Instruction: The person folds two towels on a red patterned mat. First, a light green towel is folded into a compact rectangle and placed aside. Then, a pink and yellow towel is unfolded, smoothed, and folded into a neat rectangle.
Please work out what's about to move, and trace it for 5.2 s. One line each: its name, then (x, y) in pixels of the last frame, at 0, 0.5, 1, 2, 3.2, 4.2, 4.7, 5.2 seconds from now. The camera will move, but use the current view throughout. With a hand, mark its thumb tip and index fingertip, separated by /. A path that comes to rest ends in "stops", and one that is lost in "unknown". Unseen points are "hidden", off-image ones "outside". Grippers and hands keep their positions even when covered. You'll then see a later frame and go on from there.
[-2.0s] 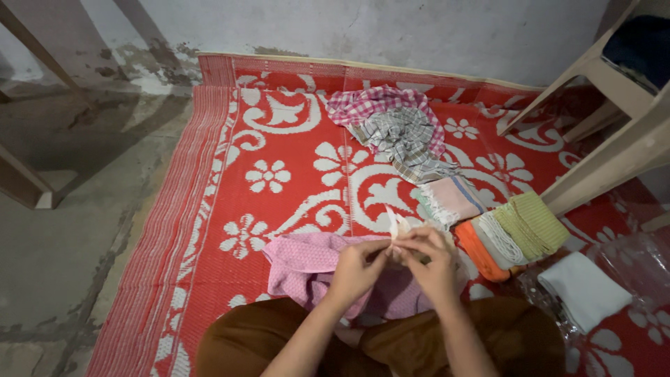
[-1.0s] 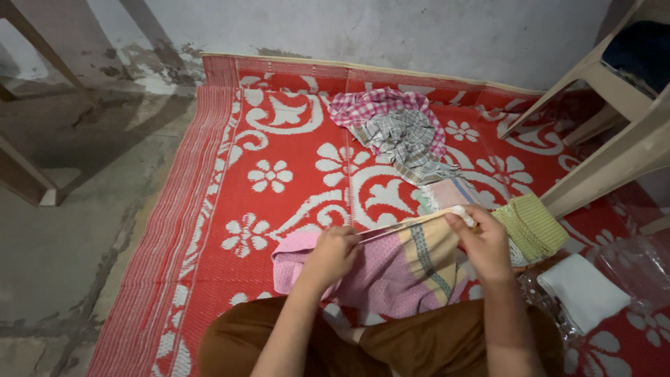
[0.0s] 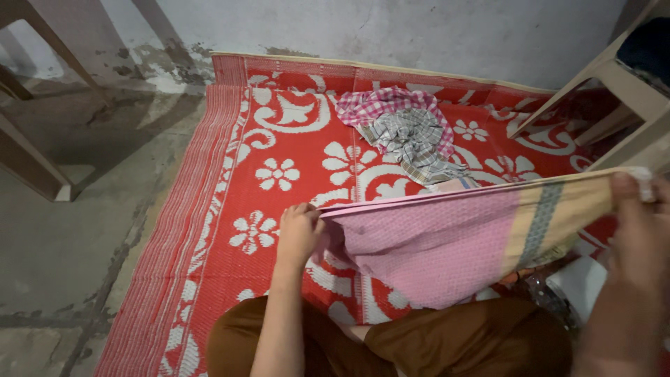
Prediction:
pink towel with yellow fringed border: (445, 243) (450, 244) (423, 206) (396, 259) (465, 231) (490, 225) (448, 185) (397, 148)
left hand: (322, 221)/(319, 213) (288, 217)/(288, 212) (236, 136)/(227, 134) (358, 250)/(359, 252) (307, 234)/(302, 233) (395, 290)/(387, 284) (197, 114)/(201, 109) outside
right hand: (618, 180)/(652, 179) (661, 181)/(656, 181) (658, 149)/(658, 143) (485, 236)/(486, 218) (598, 176)/(591, 166) (631, 122)/(630, 109) outside outside

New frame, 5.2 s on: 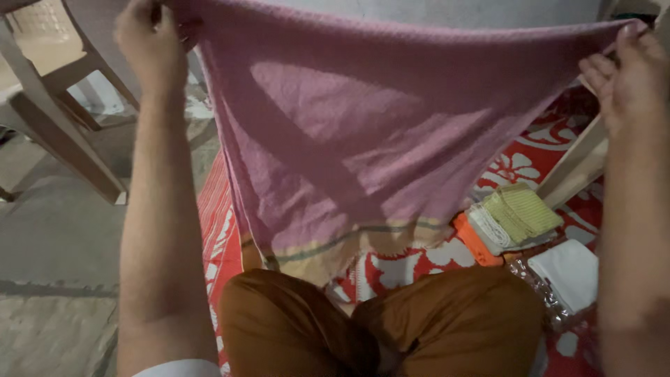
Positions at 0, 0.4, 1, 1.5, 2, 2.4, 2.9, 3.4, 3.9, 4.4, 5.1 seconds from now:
pink towel with yellow fringed border: (366, 136) (356, 126) (394, 206) (374, 204) (363, 211) (383, 226) (413, 223) (424, 220) (432, 226) (424, 215) (342, 118)
left hand: (167, 6)/(177, 0) outside (329, 164)/(329, 161) (388, 222)/(386, 218) (379, 228)/(377, 221) (343, 226)/(342, 219) (306, 215)/(305, 213) (282, 211)/(279, 208) (276, 205)/(275, 203) (237, 190)/(233, 178) (166, 42)/(164, 42)
right hand: (630, 32)/(625, 24) (586, 47)/(582, 44) (516, 172)/(538, 161) (400, 223)/(395, 213) (404, 217)/(401, 212) (440, 191)/(444, 185) (524, 180)/(527, 172) (557, 186)/(560, 177) (601, 201)/(592, 197) (616, 173)/(605, 172) (563, 70)/(553, 67)

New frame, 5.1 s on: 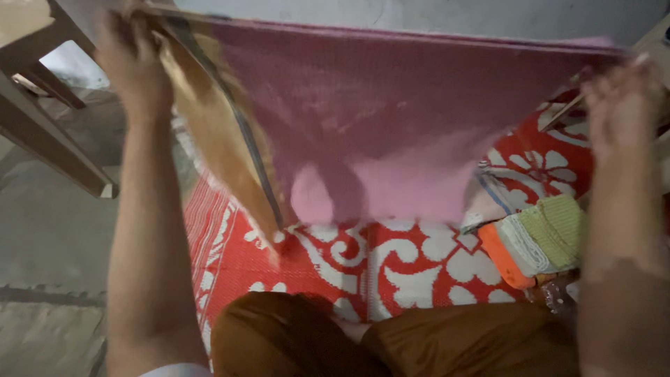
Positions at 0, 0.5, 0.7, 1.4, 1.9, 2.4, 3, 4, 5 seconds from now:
pink towel with yellow fringed border: (361, 120) (362, 206) (357, 228) (352, 222) (352, 222) (352, 225) (341, 221) (309, 131) (334, 202)
left hand: (140, 20)/(137, 20) (224, 258)/(229, 258) (250, 273)/(250, 267) (300, 237)/(293, 229) (282, 246)/(283, 241) (303, 250)/(305, 238) (222, 263)/(221, 252) (78, 61)/(66, 47) (295, 266)/(305, 254)
right hand: (643, 67)/(625, 61) (544, 231)/(533, 235) (512, 245)/(510, 244) (304, 247)/(303, 237) (320, 244)/(315, 244) (318, 249)/(311, 249) (426, 239)/(427, 239) (520, 70)/(532, 27) (341, 316)/(333, 308)

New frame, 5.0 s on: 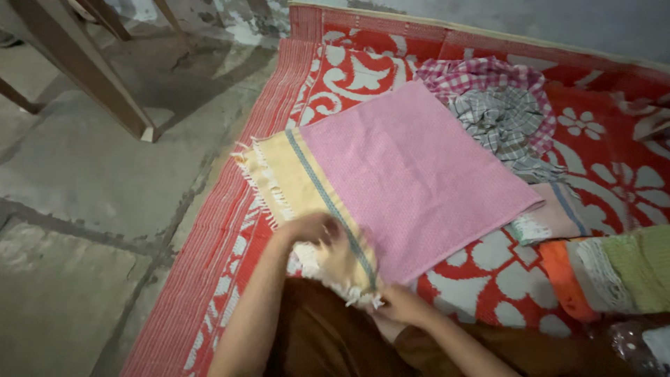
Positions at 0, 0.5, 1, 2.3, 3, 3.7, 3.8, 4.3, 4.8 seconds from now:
pink towel with yellow fringed border: (382, 183) (386, 193) (352, 199) (398, 199) (400, 208) (399, 208) (400, 208) (402, 209) (397, 212)
left hand: (328, 244)/(339, 233) (306, 200)/(290, 181) (307, 241)/(295, 223) (337, 279)/(343, 262) (363, 279)/(359, 278) (351, 278)/(349, 276) (356, 276)/(351, 270) (350, 254)/(351, 249) (299, 275)/(304, 275)
right hand: (371, 308)/(362, 297) (446, 229)/(473, 223) (416, 202)/(421, 178) (476, 290)/(477, 292) (453, 299)/(453, 297) (461, 297)/(462, 294) (459, 289)/(458, 284) (483, 268)/(478, 263) (507, 314)/(500, 306)

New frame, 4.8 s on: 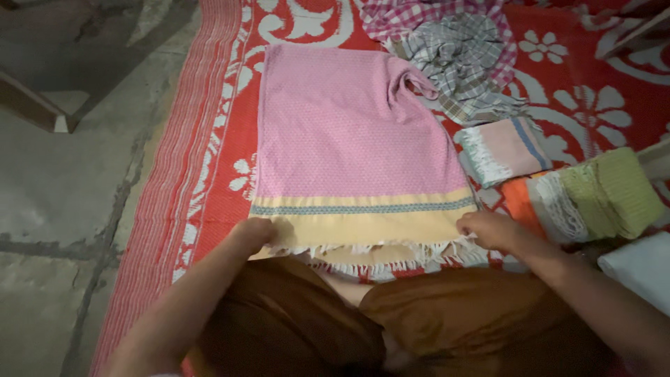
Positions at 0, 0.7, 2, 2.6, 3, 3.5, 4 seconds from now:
pink towel with yellow fringed border: (354, 157) (353, 156) (345, 144) (369, 143) outside (336, 138) (336, 135)
left hand: (263, 240)/(268, 239) (252, 245)/(251, 246) (210, 209)/(213, 198) (96, 22)/(100, 8) outside (202, 222)/(207, 219) (214, 165)/(210, 153)
right hand: (473, 240)/(466, 235) (484, 224)/(485, 225) (513, 200)/(507, 182) (664, 9)/outside outside (498, 201)/(479, 191) (474, 140)/(467, 132)

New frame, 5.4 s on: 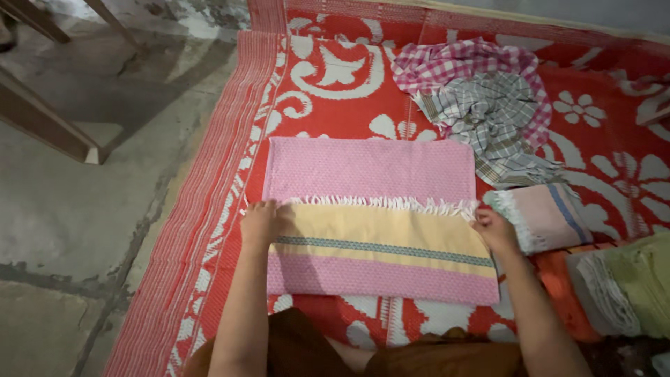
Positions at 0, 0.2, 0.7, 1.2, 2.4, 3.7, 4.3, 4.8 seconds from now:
pink towel with yellow fringed border: (375, 218) (375, 215) (372, 215) (373, 215) (375, 215) (383, 190) (370, 181) (369, 223)
left hand: (276, 211)/(273, 202) (261, 211)/(258, 210) (257, 200)/(252, 198) (269, 212)/(255, 217) (254, 210)/(252, 202) (296, 137)/(294, 128) (238, 215)/(257, 203) (331, 205)/(334, 191)
right hand: (469, 220)/(474, 211) (472, 213)/(476, 211) (479, 222)/(480, 215) (490, 226)/(496, 213) (503, 213)/(507, 208) (461, 152)/(466, 137) (512, 224)/(504, 211) (414, 228)/(417, 204)

